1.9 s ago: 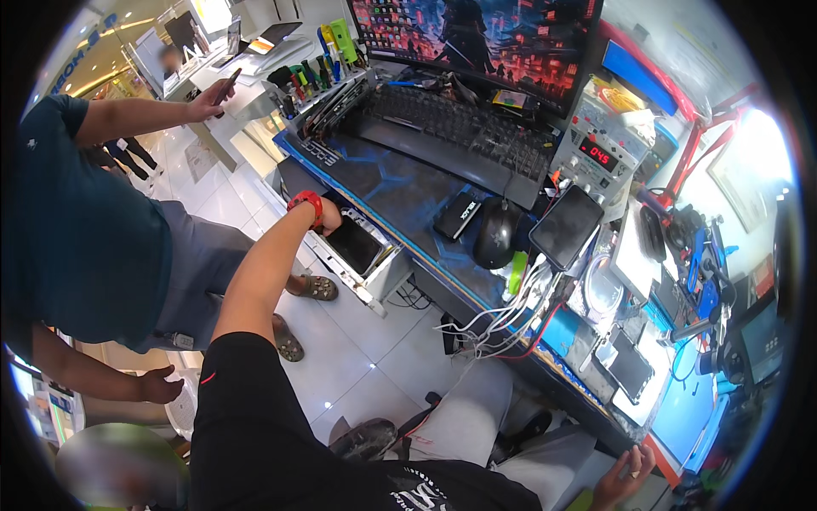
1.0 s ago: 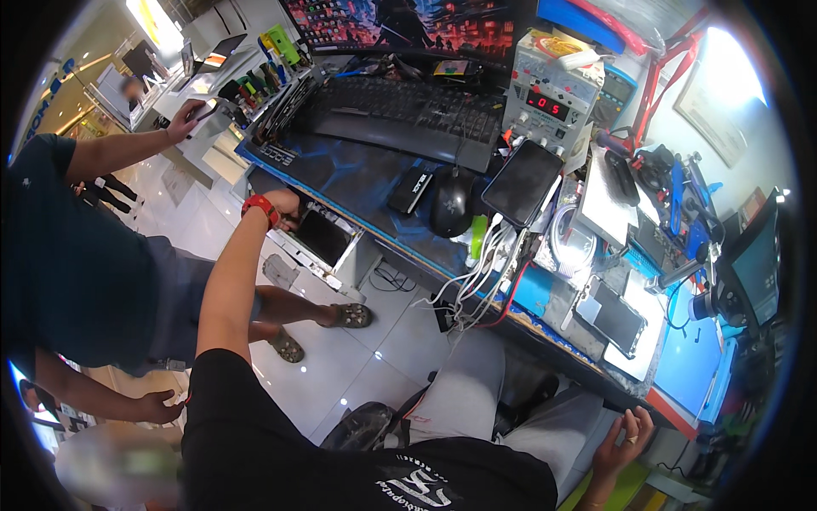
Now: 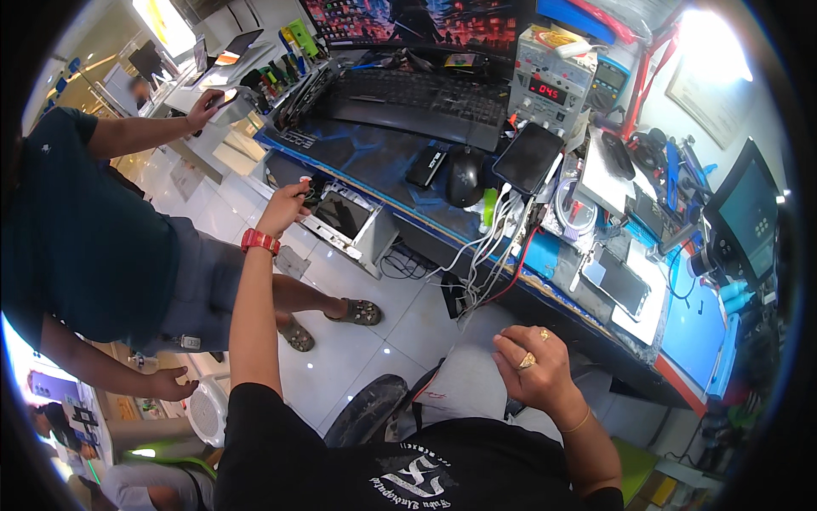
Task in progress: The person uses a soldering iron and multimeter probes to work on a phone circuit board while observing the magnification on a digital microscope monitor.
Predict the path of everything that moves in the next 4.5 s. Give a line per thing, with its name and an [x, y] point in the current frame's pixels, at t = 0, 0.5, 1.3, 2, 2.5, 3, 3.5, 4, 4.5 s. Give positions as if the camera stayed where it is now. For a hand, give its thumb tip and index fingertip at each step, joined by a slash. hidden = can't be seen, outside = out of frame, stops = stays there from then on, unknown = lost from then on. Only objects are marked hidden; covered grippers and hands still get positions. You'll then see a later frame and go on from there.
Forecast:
small black wire spool with red-white label: [306, 184] [305, 186] [378, 175] [489, 279] [581, 351] [600, 372] [548, 404] [546, 415] [547, 419]
white desk drawer: [327, 234] [327, 234] [327, 234] [327, 234] [296, 208] [282, 182] [303, 199] stops
left hand: [303, 196]/[309, 184] [299, 198]/[306, 186] [359, 204]/[376, 178] [459, 312]/[484, 284] [315, 226]/[316, 224] [329, 191]/[333, 195] [579, 416]/[587, 391] [568, 416]/[574, 418] [572, 421]/[572, 425]
right hand: [498, 353]/[499, 341] [501, 349]/[503, 338] [522, 106]/[514, 107] [484, 276]/[479, 266] [595, 355]/[600, 332] [622, 389]/[632, 364] [570, 415]/[574, 400] [579, 425]/[592, 405] [590, 416]/[588, 417]

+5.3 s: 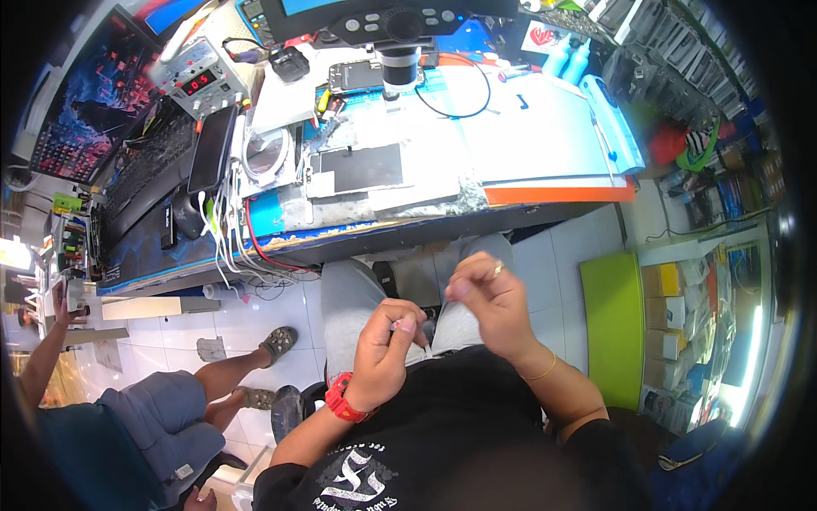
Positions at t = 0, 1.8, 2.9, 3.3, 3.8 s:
small black wire spool with red-white label: [403, 326] [509, 153] stops
small clear syringe: hidden hidden [472, 113] [455, 108] [452, 113]
left hand: [408, 319]/[419, 323] [57, 258]/[51, 247] [406, 213]/[387, 175] [399, 210]/[388, 180] [399, 210]/[389, 180]
right hand: [451, 295]/[449, 280] [521, 200]/[520, 184] [457, 126]/[462, 111] [438, 123]/[455, 103] [437, 127]/[451, 112]

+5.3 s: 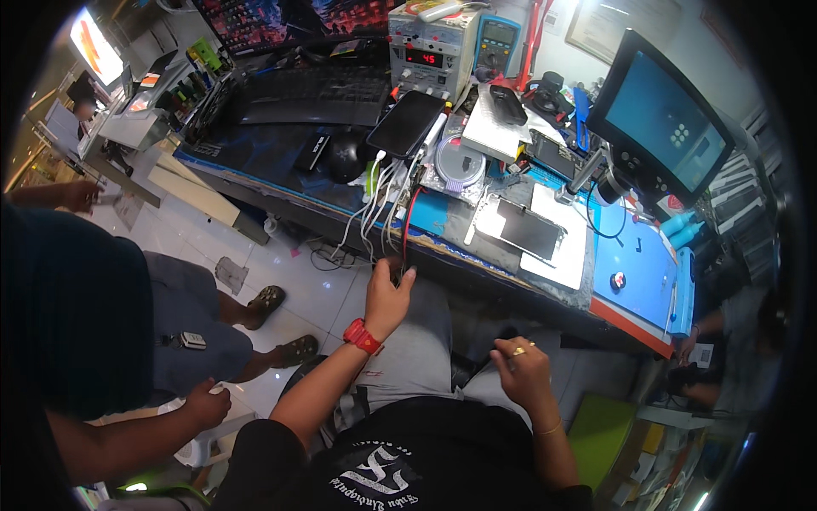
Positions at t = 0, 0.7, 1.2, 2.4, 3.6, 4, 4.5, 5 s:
multimeter probe with red lead: hidden [424, 319] [485, 360] [613, 286] [526, 322] [503, 330] [492, 346] [446, 385]
multimeter probe with black lead: hidden hidden hidden [462, 335] [519, 270] [491, 308] [509, 308] [550, 363]
left hand: [409, 269]/[398, 262] [368, 259]/[392, 261] [483, 372]/[495, 342] [471, 353]/[469, 351] [488, 401]/[478, 358] [511, 320]/[523, 307] [496, 349]/[506, 340] [451, 394]/[450, 392]
right hand: [496, 353]/[500, 345] [413, 327]/[417, 320] [474, 344]/[482, 328] [599, 289]/[608, 294] [529, 324]/[535, 316] [510, 347]/[519, 336] [520, 344]/[523, 329] [555, 361]/[561, 358]

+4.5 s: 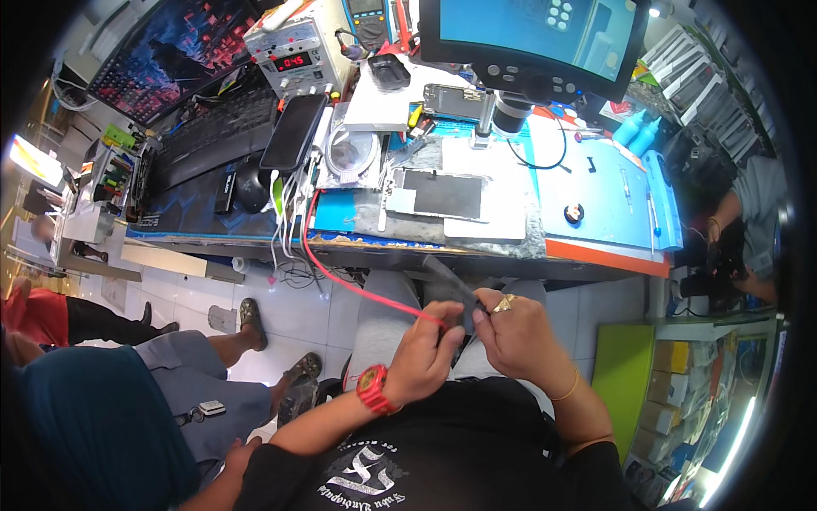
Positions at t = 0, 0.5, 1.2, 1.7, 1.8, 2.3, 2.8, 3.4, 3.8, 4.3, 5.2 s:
multimeter probe with red lead: [447, 326] [424, 372] [417, 253] [438, 226] [438, 224] [437, 217] [437, 219] [436, 220] [445, 223] stops
multimeter probe with black lead: [453, 281] [520, 327] [535, 219] [541, 207] [540, 207] [538, 201] [536, 199] stops
left hand: [453, 327]/[461, 315] [431, 379]/[432, 377] [439, 252]/[442, 224] [465, 216]/[459, 206] [465, 214]/[459, 203] [464, 209]/[459, 201] [465, 210]/[462, 201] [465, 211]/[464, 202] [470, 215]/[466, 201] unknown
right hand: [476, 317]/[475, 299] [526, 323]/[530, 319] [508, 201]/[511, 195] [506, 191]/[509, 190] [505, 192]/[507, 191] [501, 191]/[506, 192] [499, 189]/[504, 193] [498, 190]/[505, 193] [503, 195]/[507, 199] stops

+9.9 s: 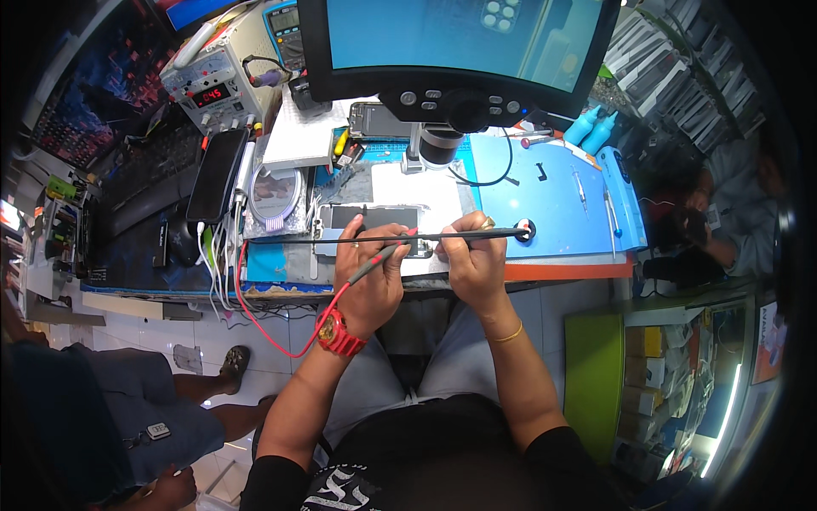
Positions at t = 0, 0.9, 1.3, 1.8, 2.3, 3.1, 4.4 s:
multimeter probe with red lead: [375, 262] [378, 260] [380, 257] [378, 252] [384, 236] stops
left hand: [406, 246]/[397, 238] [405, 245]/[399, 237] [404, 244]/[403, 240] [402, 239]/[399, 231] [402, 232]/[400, 224] stops

